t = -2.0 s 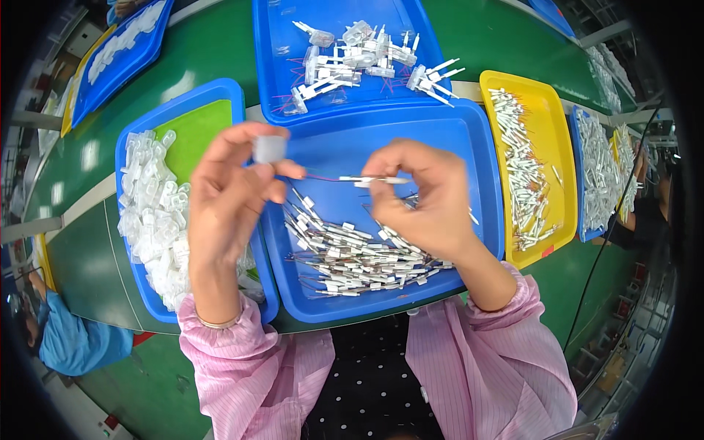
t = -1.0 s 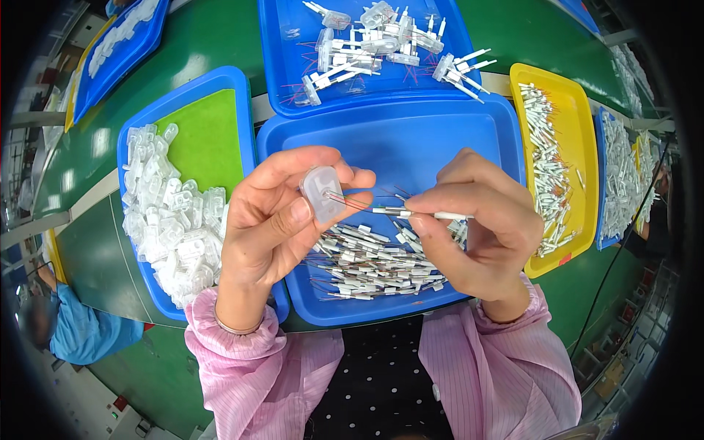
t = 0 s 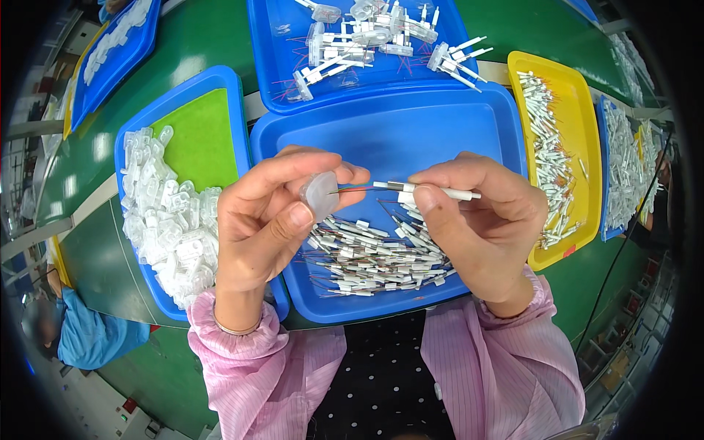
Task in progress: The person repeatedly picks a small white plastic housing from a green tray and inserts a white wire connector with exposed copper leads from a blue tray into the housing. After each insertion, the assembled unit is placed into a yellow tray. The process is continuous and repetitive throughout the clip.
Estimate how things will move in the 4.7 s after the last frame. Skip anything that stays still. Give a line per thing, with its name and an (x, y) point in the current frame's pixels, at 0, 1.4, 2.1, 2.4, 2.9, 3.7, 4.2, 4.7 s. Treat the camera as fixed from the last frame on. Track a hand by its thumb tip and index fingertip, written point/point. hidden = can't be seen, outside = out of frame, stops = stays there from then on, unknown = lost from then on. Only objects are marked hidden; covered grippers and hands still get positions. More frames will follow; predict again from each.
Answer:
translucent plastic housing: (320, 196) (319, 189) (319, 191) (327, 196) (335, 205) (346, 208) (338, 208) (338, 218)
white wire connector: (424, 190) (405, 209) (401, 210) (354, 210) (389, 227) (358, 217) (372, 213) (356, 223)
left hand: (310, 212)/(331, 156) (316, 213)/(309, 148) (313, 217)/(312, 156) (320, 219)/(318, 158) (324, 230)/(332, 170) (340, 231)/(344, 174) (342, 230)/(345, 179) (347, 244)/(331, 201)
right hand: (415, 198)/(419, 181) (415, 215)/(417, 203) (408, 215)/(413, 204) (381, 223)/(384, 203) (386, 228)/(381, 225) (370, 225)/(371, 211) (392, 217)/(388, 206) (388, 257)/(385, 219)

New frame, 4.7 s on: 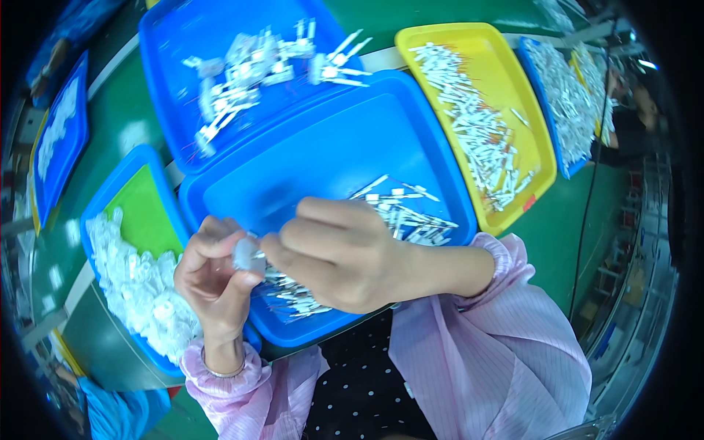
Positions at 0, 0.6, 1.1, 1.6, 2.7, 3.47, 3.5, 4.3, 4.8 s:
translucent plastic housing: (249, 255) (213, 229) (243, 216) (171, 218) (227, 224) (233, 229) (234, 230) (258, 237) (277, 236)
white wire connector: (264, 255) (235, 208) (261, 197) (171, 186) (260, 206) (276, 215) (278, 216) (303, 216) (291, 229)
white connector with red lead: hidden (511, 111) (328, 122) (269, 199) (318, 202) (308, 239) (308, 242) (314, 237) (294, 237)
left hand: (263, 275)/(240, 243) (203, 238)/(206, 207) (230, 228)/(227, 186) (162, 238)/(151, 192) (222, 247)/(200, 190) (235, 250)/(215, 196) (237, 251)/(217, 198) (270, 257)/(248, 229) (275, 262)/(254, 232)
right hand: (304, 276)/(285, 245) (527, 116)/(526, 111) (424, 100)/(420, 93) (304, 206)/(288, 199) (306, 208)/(299, 200) (294, 252)/(295, 232) (292, 253)/(293, 233) (283, 242)/(278, 233) (296, 236)/(296, 216)

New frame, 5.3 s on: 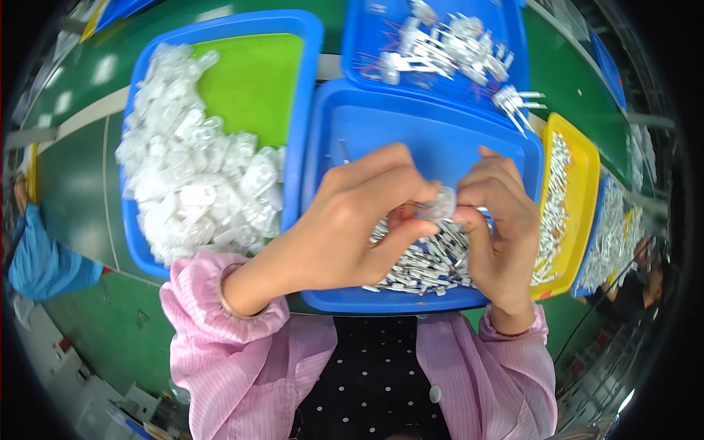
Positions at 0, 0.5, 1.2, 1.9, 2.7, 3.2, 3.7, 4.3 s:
translucent plastic housing: (439, 203) (431, 48) stops
white wire connector: (468, 210) (453, 71) stops
white connector with red lead: (462, 218) (448, 76) stops
translucent plastic housing: hidden hidden (413, 148) (397, 152) (426, 184) (427, 185) (420, 192) (406, 212)
white wire connector: hidden hidden (437, 202) (468, 215) (511, 207) (509, 203) (445, 202) (424, 216)
white wire connector: hidden hidden hidden (448, 206) (409, 163) stops
left hand: (427, 231)/(433, 198) (187, 83)/(180, 79) (406, 140)/(422, 126) (397, 149)/(406, 118) (416, 197)/(433, 143) (425, 204)/(432, 137) (416, 218)/(432, 171) (406, 230)/(410, 198)
right hand: (451, 208)/(463, 206) (506, 56)/(517, 44) (449, 204)/(452, 199) (465, 230)/(472, 222) (519, 217)/(535, 198) (526, 210)/(530, 199) (463, 217)/(470, 214) (446, 234)/(448, 228)

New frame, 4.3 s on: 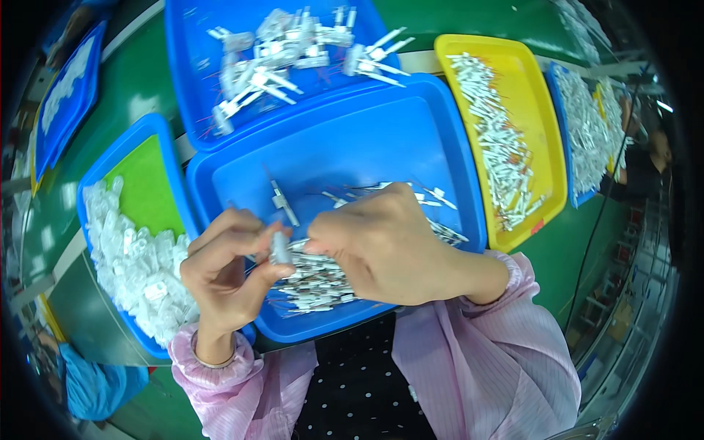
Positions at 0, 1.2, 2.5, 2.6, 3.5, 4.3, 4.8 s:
translucent plastic housing: (279, 250) (264, 212) (265, 230) (265, 230) (283, 217) (314, 178) (326, 26)
white wire connector: (299, 244) (283, 212) (303, 239) (305, 240) (313, 212) (317, 174) hidden
white connector with red lead: hidden (353, 232) (308, 275) (304, 269) (296, 227) (325, 194) hidden
left hand: (291, 263)/(275, 237) (243, 238)/(260, 185) (244, 261)/(258, 204) (247, 259)/(257, 201) (269, 247)/(268, 204) (241, 214)/(218, 168) (111, 228)/(109, 221)
right hand: (336, 248)/(329, 245) (360, 238)/(346, 224) (342, 282)/(322, 277) (341, 276)/(321, 269) (309, 233)/(305, 214) (311, 207)/(312, 192) (275, 122)/(273, 103)

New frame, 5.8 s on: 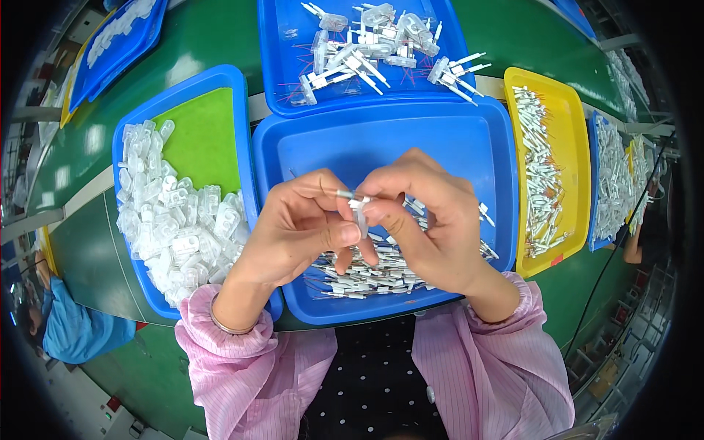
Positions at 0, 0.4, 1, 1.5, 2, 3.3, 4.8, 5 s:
translucent plastic housing: (360, 218) (337, 210) (315, 167) (317, 173) (347, 194) (327, 177) (333, 188) (333, 189)
white wire connector: (359, 201) (327, 253) (404, 179) (398, 191) (369, 201) (344, 171) (378, 196) (380, 198)
white connector with red lead: hidden hidden hidden hidden hidden hidden (409, 229) (396, 240)
left hand: (353, 227)/(350, 220) (328, 201)/(340, 187) (301, 177)/(325, 138) (306, 181)/(320, 134) (343, 212)/(343, 163) (304, 183)/(314, 150) (333, 212)/(328, 153) (334, 212)/(329, 152)
right hand: (377, 202)/(373, 191) (361, 249)/(348, 233) (403, 182)/(407, 169) (400, 197)/(408, 186) (384, 202)/(381, 193) (548, 122)/(551, 121) (414, 236)/(425, 238) (409, 244)/(420, 248)

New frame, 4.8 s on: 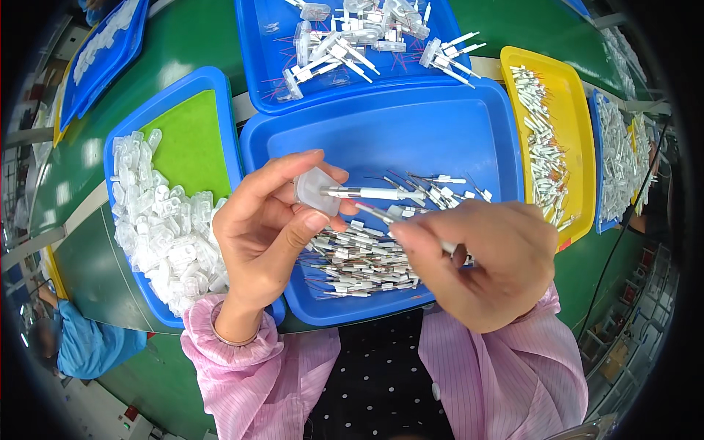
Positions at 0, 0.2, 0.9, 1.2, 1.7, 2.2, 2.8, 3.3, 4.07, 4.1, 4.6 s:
translucent plastic housing: (318, 191) (318, 192) (323, 203) (318, 196) (326, 197) (333, 204) (330, 195) (352, 182) outside outside hidden
white wire connector: (372, 194) (374, 195) (379, 209) (383, 189) (389, 188) (391, 185) (389, 177) (372, 183) hidden hidden hidden
white connector with red lead: (407, 228) (394, 240) (384, 231) (391, 217) (395, 203) (398, 204) (393, 196) (374, 194) hidden hidden hidden
translucent plastic housing: hidden hidden hidden hidden hidden hidden hidden hidden (207, 204) (204, 196) (234, 195)
left hand: (324, 214)/(313, 151) (325, 214)/(315, 150) (325, 225)/(321, 155) (325, 220)/(328, 163) (335, 219)/(340, 178) (346, 227)/(337, 181) (338, 216)/(335, 172) (346, 215)/(339, 173) (209, 210)/(206, 187) (206, 203)/(204, 178) (213, 211)/(227, 140)
right hand: (413, 234)/(424, 237) (408, 243)/(419, 247) (382, 241)/(395, 222) (385, 229)/(380, 209) (373, 214)/(372, 195) (372, 211)/(378, 200) (366, 213)/(369, 188) (381, 176)/(384, 171) (345, 185)/(343, 174) (343, 210)/(343, 201) (366, 183)/(354, 170)

